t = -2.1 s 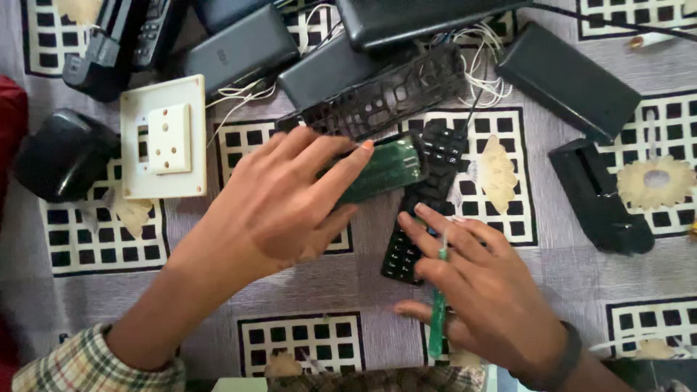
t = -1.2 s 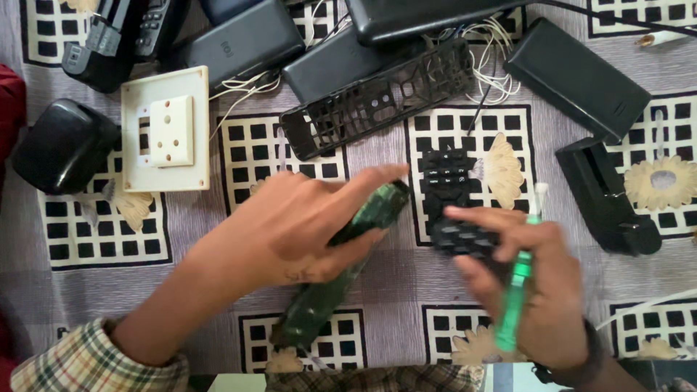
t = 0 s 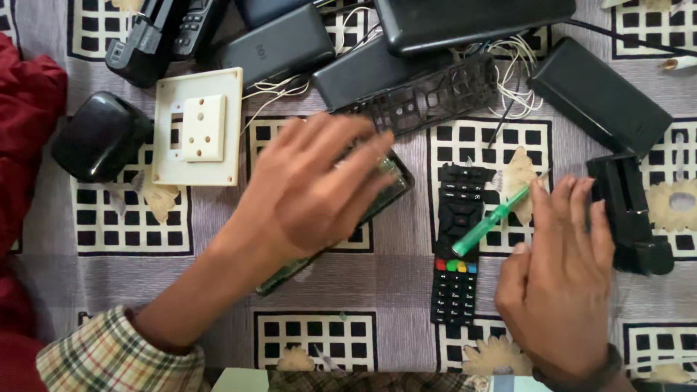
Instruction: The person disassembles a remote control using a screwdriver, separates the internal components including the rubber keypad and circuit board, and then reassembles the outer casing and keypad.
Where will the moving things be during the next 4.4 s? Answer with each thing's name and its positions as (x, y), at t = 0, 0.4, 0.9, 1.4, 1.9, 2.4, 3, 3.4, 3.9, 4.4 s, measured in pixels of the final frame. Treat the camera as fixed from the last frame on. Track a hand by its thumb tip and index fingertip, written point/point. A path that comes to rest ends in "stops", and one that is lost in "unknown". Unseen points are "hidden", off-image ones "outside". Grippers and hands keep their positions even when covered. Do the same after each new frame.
black rubber keypad with coloured buttons: (458, 244) (458, 244) (458, 244) (561, 230) (574, 281) (584, 265) (487, 293) (478, 290) (464, 273) (442, 322)
black remote front casing with button holes: (408, 107) (399, 100) (409, 98) (415, 118) (439, 209) (409, 116) (298, 77) (309, 65) (314, 68) (310, 75)
green screwdriver: (497, 216) (491, 164) stops
left hand: (392, 176)/(390, 138) (346, 146)/(335, 99) (352, 127)/(343, 106) (350, 126)/(357, 121) (375, 208)/(405, 192) (351, 158)/(354, 125) (320, 101)/(305, 57) (285, 84)/(309, 66) (297, 82)/(319, 73) (300, 88)/(324, 77)
right hand: (521, 245)/(544, 183) (428, 314)/(457, 224) (460, 263)/(490, 200) (590, 272)/(602, 230) (663, 284)/(647, 264) (594, 275)/(584, 240) (542, 304)/(531, 274) (519, 297)/(524, 266) (511, 277)/(505, 250) (450, 357)/(442, 282)

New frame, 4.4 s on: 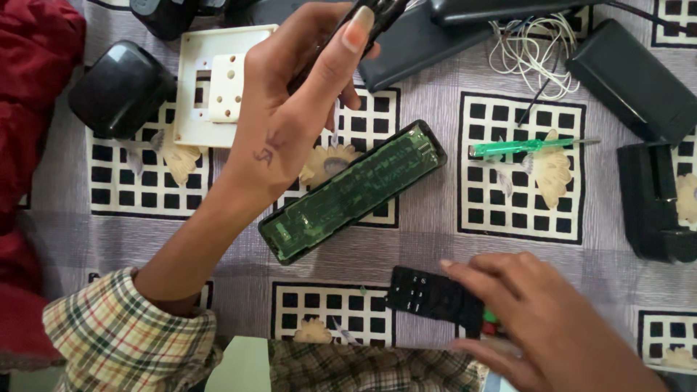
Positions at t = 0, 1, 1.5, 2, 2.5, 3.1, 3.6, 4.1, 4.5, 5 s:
black rubber keypad with coloured buttons: (463, 305) (446, 217) (470, 199) (527, 159) (545, 163) (562, 175) (563, 177) (568, 186) (561, 193) (552, 189)
black remote front casing with button holes: (376, 15) outside outside (534, 47) (536, 111) (546, 156) (545, 163) (551, 176) (539, 184) (533, 185)
left hand: (353, 35)/(372, 31) (401, 42)/(407, 31) (394, 53)/(428, 39) (465, 155)/(477, 92) (477, 216)/(491, 135) (477, 213)/(510, 166) (484, 230)/(517, 173) (473, 229)/(520, 187) (465, 226)/(527, 168) (466, 224)/(516, 169)
right hand: (462, 341)/(459, 266) (477, 219)/(531, 107) (490, 230)/(483, 183) (549, 185)/(576, 126) (539, 191)/(587, 138) (644, 151)/(685, 138) (625, 153)/(662, 132) (661, 159)/outside (678, 148)/(671, 119) (674, 135)/outside

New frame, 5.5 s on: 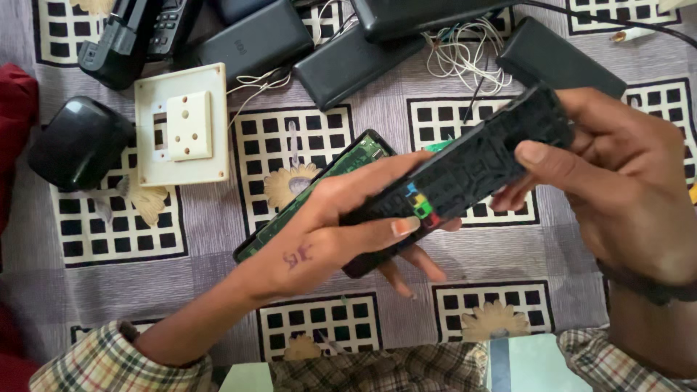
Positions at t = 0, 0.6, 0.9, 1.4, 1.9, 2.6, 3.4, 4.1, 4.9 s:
black rubber keypad with coloured buttons: (457, 181) (447, 179) (446, 192) (430, 189) (414, 182) (428, 172) (438, 191) (447, 191) (429, 169)
black remote front casing with button holes: (455, 177) (444, 177) (444, 190) (430, 189) (414, 185) (428, 172) (438, 186) (447, 185) (428, 163)
left hand: (407, 220)/(436, 156) (406, 216)/(435, 154) (403, 233)/(428, 186) (387, 226)/(419, 174) (359, 230)/(383, 177) (380, 216)/(401, 178) (383, 247)/(425, 181) (366, 245)/(425, 164) (351, 202)/(398, 147)
right hand: (529, 144)/(516, 115) (529, 140)/(507, 102) (509, 142)/(501, 133) (451, 190)/(462, 150) (479, 174)/(469, 121) (426, 194)/(467, 114) (427, 223)/(482, 110) (491, 155)/(491, 128) (516, 150)/(516, 61)

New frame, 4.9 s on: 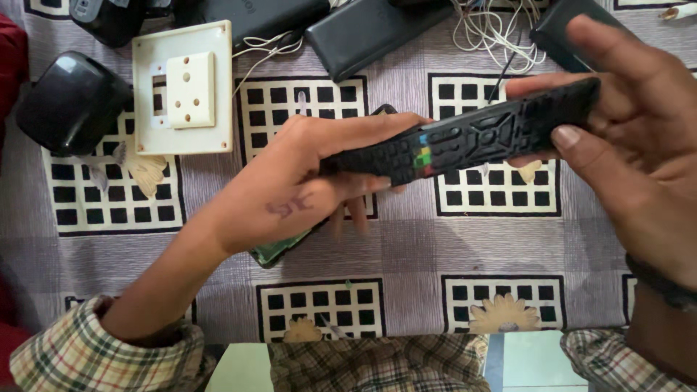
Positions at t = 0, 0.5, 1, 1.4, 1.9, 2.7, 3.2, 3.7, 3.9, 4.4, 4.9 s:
remote back casing with green circuit board: (300, 231) (300, 231) (300, 231) (300, 231) (319, 179) (337, 226) (343, 227) (351, 204) (332, 198) (321, 198) (316, 198)
black rubber keypad with coloured buttons: (460, 144) (399, 111) (329, 166) (335, 177) (334, 182) (327, 198) (329, 196) (350, 202) (331, 194) (322, 194) (316, 194)
black remote front casing with button holes: (460, 136) (399, 107) (329, 160) (335, 177) (334, 182) (327, 198) (329, 196) (350, 202) (331, 194) (320, 195) (315, 194)
left hand: (370, 175)/(429, 117) (320, 162)/(362, 98) (268, 218)/(284, 157) (289, 226)/(297, 199) (281, 234)/(300, 199) (329, 320)/(311, 222) (355, 287)/(286, 200) (342, 287)/(307, 216) (298, 261)/(275, 199) (285, 249)/(253, 186) (282, 250)/(244, 189)
right hand: (560, 128)/(579, 21) (542, 126)/(581, 23) (435, 144)/(436, 88) (415, 129)/(414, 116) (413, 141)/(405, 119) (392, 145)/(369, 112) (385, 160)/(374, 119) (375, 149)/(372, 104) (387, 150)/(385, 113) (393, 167)/(392, 131) (397, 203)/(385, 132)

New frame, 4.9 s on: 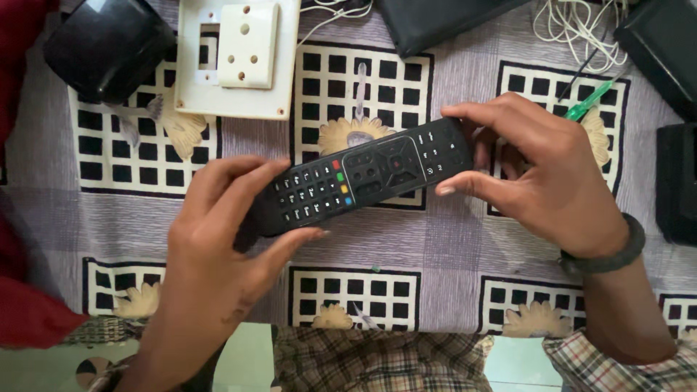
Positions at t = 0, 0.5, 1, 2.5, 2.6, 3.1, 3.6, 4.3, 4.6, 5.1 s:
remote back casing with green circuit board: (358, 182) (357, 183) (358, 179) (370, 192) (366, 196) (373, 199) (374, 203) (380, 202) (393, 197) (392, 206)
black rubber keypad with coloured buttons: (360, 177) (359, 179) (360, 175) (367, 173) (363, 175) (367, 185) (373, 183) (377, 184) (391, 175) (396, 192)
black remote front casing with button holes: (358, 177) (357, 179) (358, 175) (369, 178) (365, 180) (371, 187) (374, 186) (379, 187) (392, 181) (394, 193)
left hand: (317, 236)/(281, 163) (303, 241)/(278, 163) (308, 235)/(277, 160) (286, 219)/(272, 179) (284, 215)/(279, 184) (286, 229)/(275, 197) (293, 221)/(299, 192) (332, 232)/(295, 193) (376, 218)/(374, 165) (352, 235)/(373, 183)
right hand: (444, 197)/(445, 116) (445, 198)/(445, 116) (444, 195)/(443, 115) (439, 198)/(445, 143) (453, 203)/(446, 150) (451, 169)/(453, 147) (400, 193)/(401, 157) (419, 189)/(408, 167) (438, 199)/(412, 168) (417, 228)/(413, 144)

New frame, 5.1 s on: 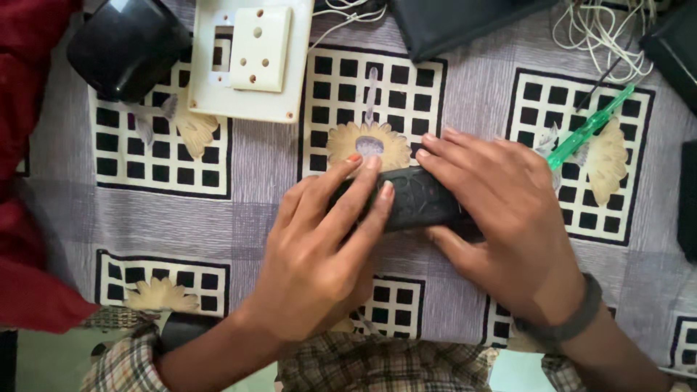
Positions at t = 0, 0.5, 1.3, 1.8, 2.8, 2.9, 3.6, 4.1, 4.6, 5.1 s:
remote back casing with green circuit board: (401, 212) (396, 226) (395, 252) (401, 245) (407, 241) (403, 241) (396, 205) (422, 193) (405, 175) (409, 186)
black rubber keypad with coloured buttons: (405, 199) (397, 215) (388, 226) (394, 221) (405, 229) (401, 229) (396, 203) (433, 209) (431, 179) (479, 204)
black remote front casing with button holes: (403, 200) (396, 215) (390, 234) (396, 227) (405, 230) (401, 230) (396, 203) (436, 205) (436, 179) (479, 208)
left hand: (359, 240)/(381, 190) (394, 254)/(373, 173) (357, 291)/(372, 218) (348, 279)/(374, 212) (366, 229)/(406, 267) (365, 225)/(421, 260) (383, 233)/(400, 201) (358, 215)/(412, 202) (403, 257)/(389, 180) (369, 235)/(389, 205)
right hand: (425, 235)/(424, 151) (427, 248)/(424, 177) (421, 265)/(412, 203) (416, 238)/(419, 204) (447, 225)/(451, 141) (441, 232)/(446, 151) (442, 221)/(463, 122) (468, 196)/(514, 113) (456, 235)/(489, 105) (472, 210)/(463, 191)

